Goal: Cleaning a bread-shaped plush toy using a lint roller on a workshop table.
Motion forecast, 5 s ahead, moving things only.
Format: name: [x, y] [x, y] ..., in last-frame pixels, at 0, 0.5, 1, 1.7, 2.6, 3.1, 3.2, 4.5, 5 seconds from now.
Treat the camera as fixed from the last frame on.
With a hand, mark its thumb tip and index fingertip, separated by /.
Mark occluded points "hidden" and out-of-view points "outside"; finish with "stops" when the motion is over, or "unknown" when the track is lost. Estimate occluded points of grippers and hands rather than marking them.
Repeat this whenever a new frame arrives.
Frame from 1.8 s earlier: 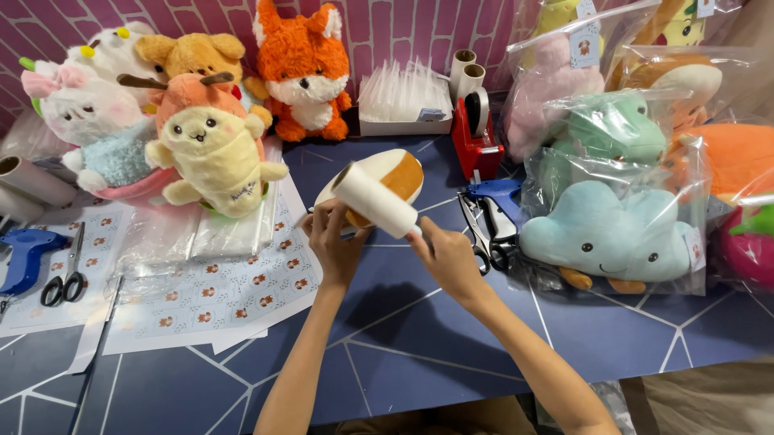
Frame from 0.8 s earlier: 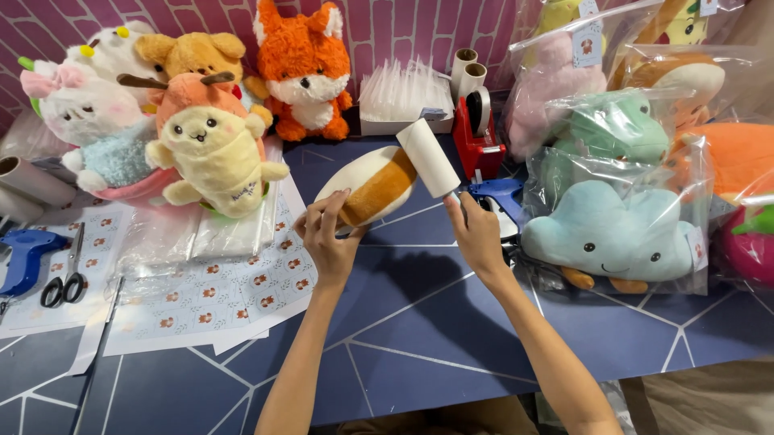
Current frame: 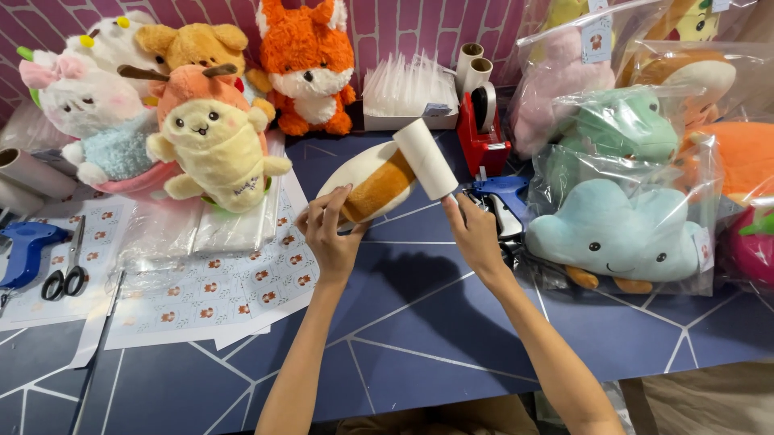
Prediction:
white lint roller: [426, 161] [431, 160] [404, 181] [424, 162] [386, 210] [382, 209] [409, 176] [393, 202] [378, 228]
left hand: [373, 210]/[350, 187] [364, 206]/[334, 184] [356, 204]/[325, 183] [366, 207]/[334, 184] [366, 205]/[342, 183] [362, 205]/[335, 182] [364, 205]/[335, 182] [372, 206]/[344, 178] [361, 201]/[340, 174]
right hand: [446, 199]/[454, 222] [448, 198]/[455, 225] [427, 216]/[427, 223] [445, 199]/[454, 221] [414, 234]/[420, 244] [411, 235]/[418, 241] [431, 211]/[433, 227] [420, 235]/[418, 239] [413, 247]/[426, 250]

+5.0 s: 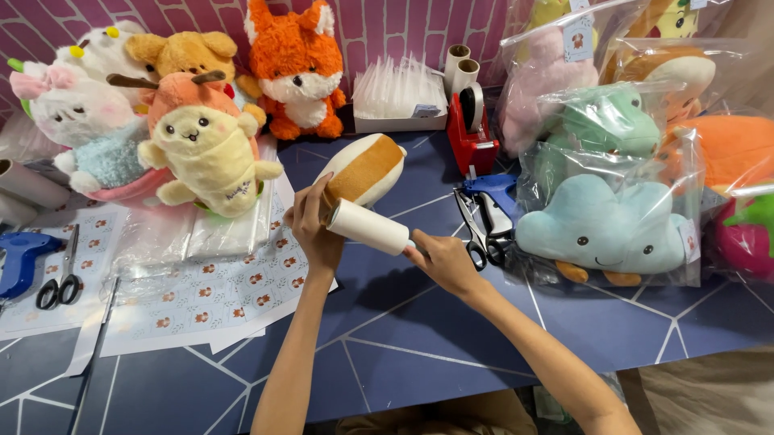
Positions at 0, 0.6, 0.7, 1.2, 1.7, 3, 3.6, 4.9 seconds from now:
bread-shaped plush toy: [363, 174] [372, 181] [370, 182] [374, 182] [372, 188] [369, 186] [370, 186] [376, 183]
white lint roller: [369, 228] [428, 172] [425, 174] [413, 185] [409, 186] [399, 183] [418, 169] [432, 161]
left hand: [351, 202]/[329, 176] [368, 207]/[330, 178] [370, 223]/[321, 177] [388, 197]/[357, 157] [382, 205]/[354, 172] stops
right hand: [404, 246]/[417, 250] [442, 208]/[439, 238] [439, 211]/[436, 239] [434, 220]/[424, 232] [432, 215]/[431, 242] [422, 215]/[416, 228] [436, 206]/[426, 232] [448, 198]/[443, 230]

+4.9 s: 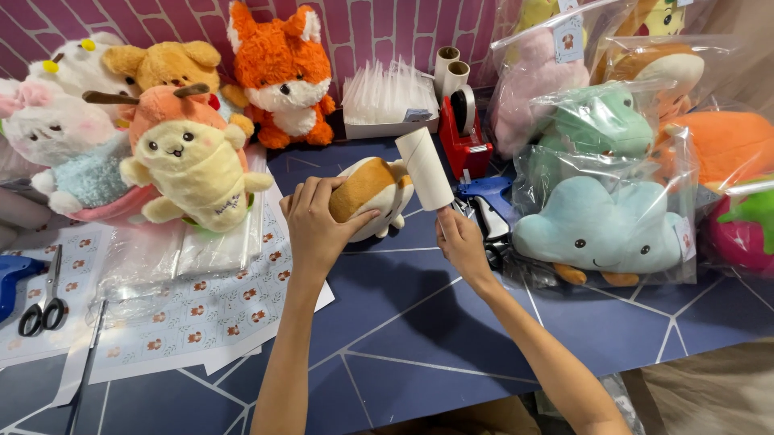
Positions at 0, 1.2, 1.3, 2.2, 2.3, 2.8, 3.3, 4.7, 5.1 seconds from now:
bread-shaped plush toy: [369, 196] [377, 194] [366, 200] [382, 186] [380, 188] [377, 197] [377, 199] [374, 185] [374, 180]
white lint roller: [424, 170] [367, 227] [406, 190] [438, 165] [433, 169] [405, 188] [422, 175] [429, 171] [404, 188]
left hand: [374, 217]/[344, 185] [365, 210]/[345, 196] [369, 214]/[344, 195] [374, 208]/[341, 188] [375, 216]/[337, 180] [365, 200]/[353, 182] [381, 228]/[359, 208] [357, 204]/[355, 199] [348, 202]/[348, 196]
right hand: [442, 207]/[439, 240] [399, 248]/[402, 262] [431, 228]/[424, 255] [451, 205]/[445, 231] [448, 207]/[445, 235] [424, 225]/[430, 250] [440, 214]/[446, 239] [442, 209]/[442, 231] [425, 225]/[433, 241]

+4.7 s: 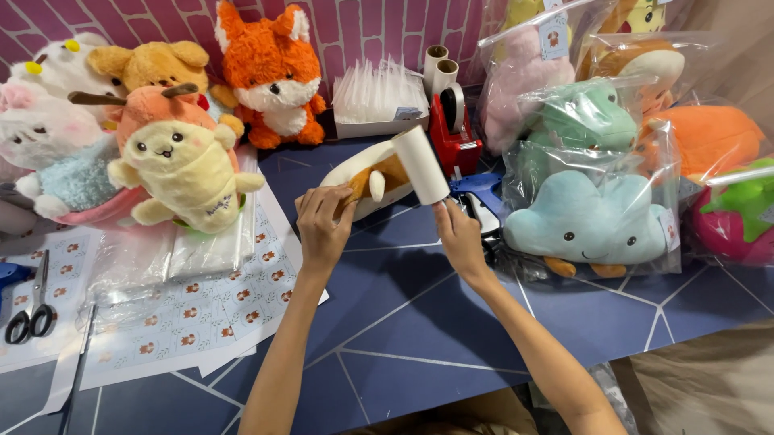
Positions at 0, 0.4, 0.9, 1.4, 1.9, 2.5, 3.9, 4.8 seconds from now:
white lint roller: [422, 166] [399, 183] [436, 158] [400, 176] [395, 181] [402, 177] [428, 162] [419, 166]
left hand: [352, 200]/[350, 194] [343, 197]/[342, 192] [345, 194]/[345, 189] [347, 193]/[346, 190] [347, 195]/[346, 194] [345, 194]/[345, 195] [328, 208]/[328, 204] [320, 211]/[319, 210]
right hand: [436, 203]/[437, 225] [419, 219]/[428, 235] [450, 201]/[445, 220] [424, 221]/[427, 230] [417, 225]/[422, 234] [424, 221]/[428, 231] [443, 204]/[440, 221] [435, 210]/[436, 213]

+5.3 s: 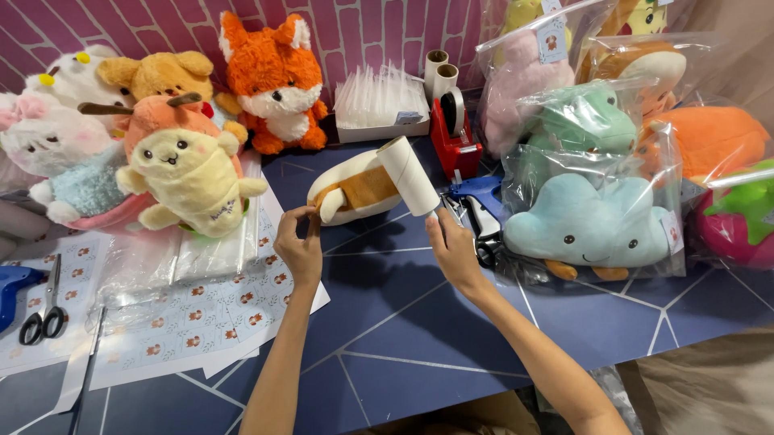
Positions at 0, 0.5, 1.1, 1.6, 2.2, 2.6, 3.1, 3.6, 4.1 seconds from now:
bread-shaped plush toy: [358, 188] [364, 188] [369, 189] [371, 191] [370, 188] [375, 188] [374, 189] [362, 201] [376, 184]
white lint roller: [409, 176] [424, 167] [416, 172] [422, 165] [423, 163] [431, 158] [425, 161] [401, 181] [443, 154]
left hand: [318, 211]/[316, 210] [318, 211]/[315, 209] [375, 209]/[352, 166] [372, 218]/[349, 175] [376, 213]/[351, 174] [378, 211]/[354, 174] [374, 214]/[352, 175] [366, 223]/[341, 189] [370, 203]/[351, 186]
right hand: [428, 218]/[430, 231] [437, 211]/[433, 227] [433, 213]/[435, 226] [439, 211]/[443, 222] [441, 210]/[440, 215] [448, 203]/[449, 211] [442, 206]/[441, 220] [424, 221]/[428, 236] [459, 199]/[450, 216]

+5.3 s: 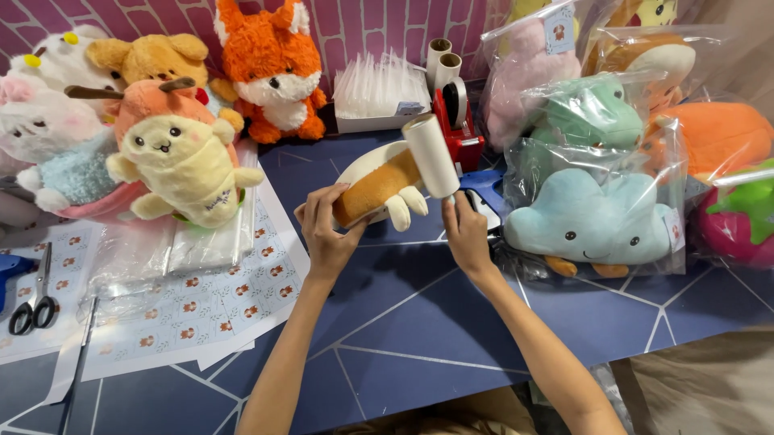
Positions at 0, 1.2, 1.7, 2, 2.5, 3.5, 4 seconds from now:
bread-shaped plush toy: [376, 185] [369, 193] [372, 189] [354, 183] [351, 178] [370, 194] [369, 198]
white lint roller: [432, 157] [411, 170] [429, 155] [411, 170] [417, 167] [465, 138] [439, 149]
left hand: [374, 210]/[348, 189] [370, 216]/[344, 194] [365, 216]/[338, 195] [349, 212]/[321, 188] [335, 207]/[306, 182] [369, 227]/[365, 208] [323, 223]/[314, 201]
right hand: [447, 203]/[444, 204] [436, 208]/[435, 209] [448, 199]/[446, 211] [434, 209]/[433, 212] [434, 207]/[429, 232] [471, 185]/[460, 206] [455, 190]/[453, 214]

